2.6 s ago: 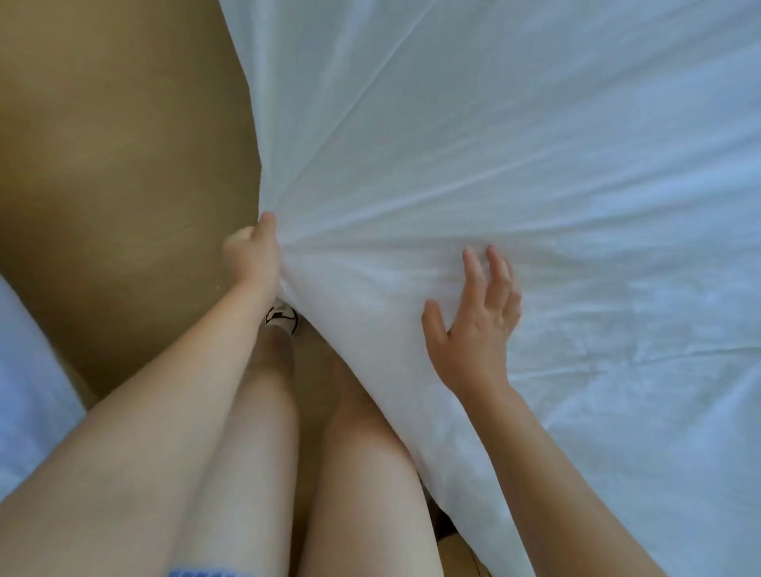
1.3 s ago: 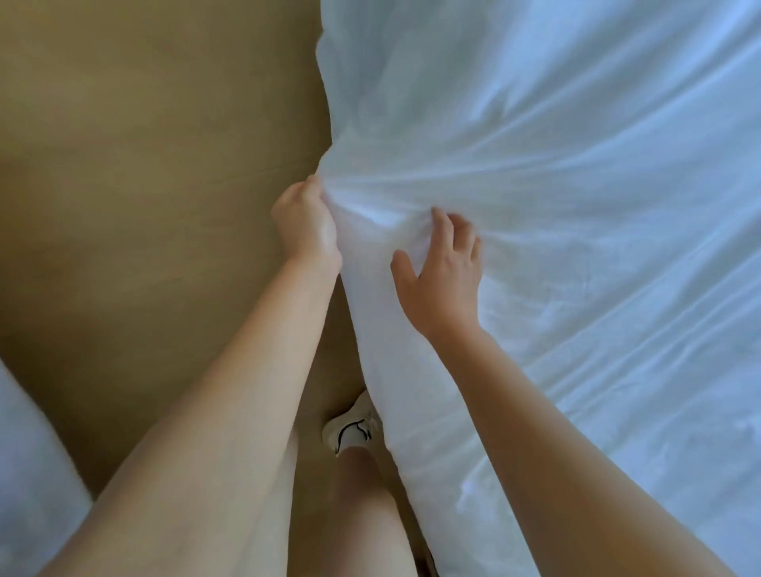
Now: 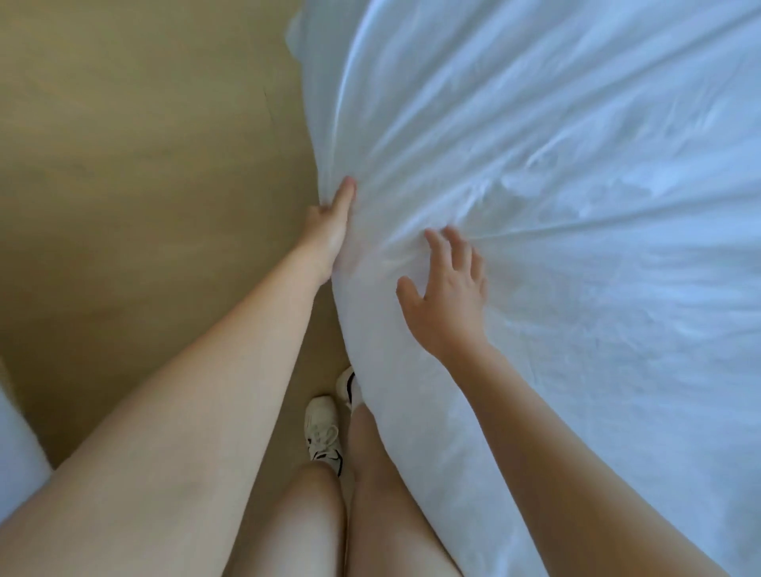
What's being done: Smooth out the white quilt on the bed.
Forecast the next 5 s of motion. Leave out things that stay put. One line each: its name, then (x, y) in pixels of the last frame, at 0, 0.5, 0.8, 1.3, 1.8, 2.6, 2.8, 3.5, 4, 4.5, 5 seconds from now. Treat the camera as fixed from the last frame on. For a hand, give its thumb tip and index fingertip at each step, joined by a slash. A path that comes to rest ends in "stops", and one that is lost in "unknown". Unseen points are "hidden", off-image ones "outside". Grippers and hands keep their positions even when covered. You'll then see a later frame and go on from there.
white quilt: (547, 238) (531, 160) (528, 152) (480, 46) (497, 66) (575, 73) (562, 71) (603, 32) (666, 39) outside (625, 82)
left hand: (354, 176)/(349, 203) (324, 188)/(310, 207) (314, 59)/(334, 73) outside outside outside outside outside outside outside (578, 15)/(586, 70)
right hand: (403, 271)/(428, 221) (380, 217)/(410, 179) (382, 200)/(408, 161) (326, 18)/outside (339, 35)/outside outside outside outside outside outside (467, 15)/(437, 69)

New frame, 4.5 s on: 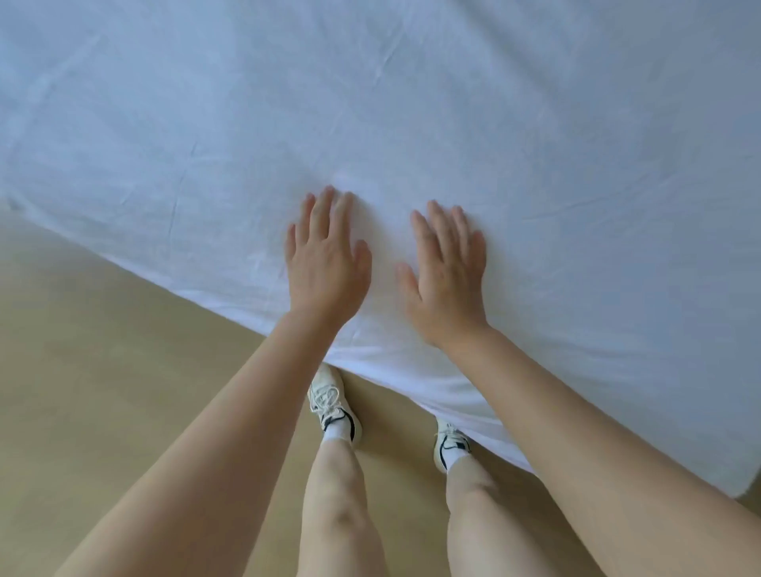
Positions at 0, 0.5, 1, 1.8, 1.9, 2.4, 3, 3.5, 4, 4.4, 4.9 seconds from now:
white quilt: (440, 178) (524, 246) (666, 306) (692, 359) (695, 370) (722, 414) (696, 394) (660, 362) (662, 366) (638, 338) (663, 341)
left hand: (355, 239)/(342, 190) (580, 328)/(587, 283) (687, 488)/(714, 457) (653, 467)/(680, 446) (652, 468)/(679, 445) (653, 474)/(666, 449) (637, 472)/(647, 462) (630, 467)/(639, 459) (631, 459)/(636, 456) (628, 458)/(631, 452) (639, 463)/(635, 450)
right hand: (406, 262)/(419, 216) (635, 397)/(668, 379) (675, 508)/(626, 456) (594, 493)/(570, 473) (599, 499)/(572, 489) (616, 494)/(615, 510) (578, 481)/(564, 451) (541, 473)/(537, 448) (568, 453)/(574, 463) (538, 442)/(525, 436) (575, 488)/(559, 486)

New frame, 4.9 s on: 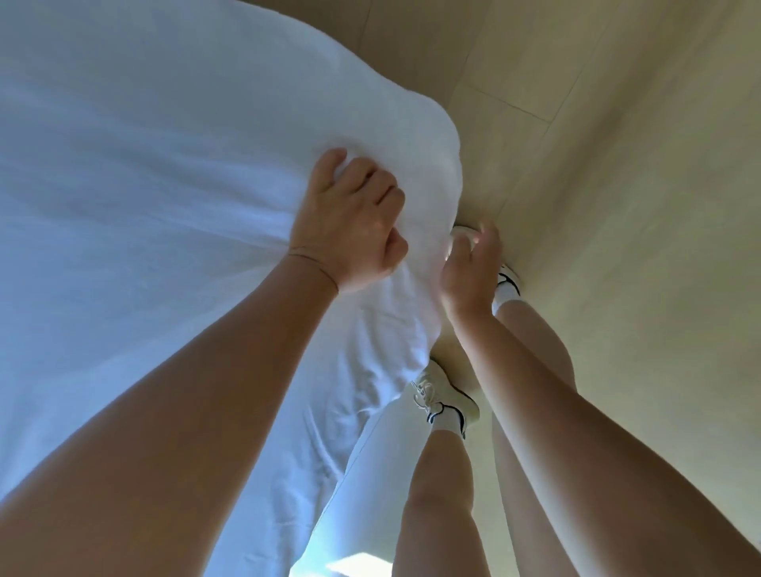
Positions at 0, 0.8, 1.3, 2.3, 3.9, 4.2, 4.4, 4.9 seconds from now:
white quilt: (190, 238) (151, 489) outside outside outside outside outside outside
left hand: (378, 227)/(372, 212) (247, 564)/(230, 529) outside outside unknown
right hand: (468, 233)/(484, 223) (294, 558)/(262, 535) outside outside outside outside outside outside

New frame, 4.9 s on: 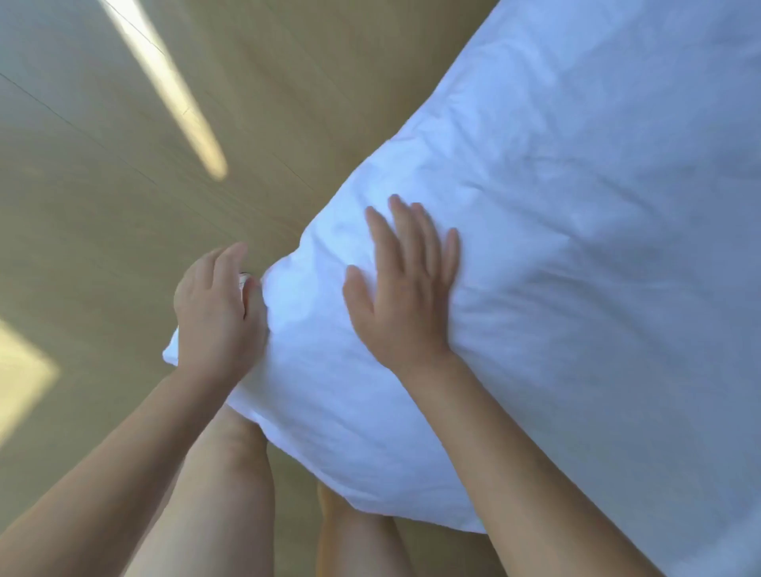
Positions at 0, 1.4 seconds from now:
white quilt: (559, 274) (614, 451)
left hand: (248, 274)/(239, 249) (522, 563)/(537, 536)
right hand: (364, 267)/(377, 220) (529, 551)/(549, 525)

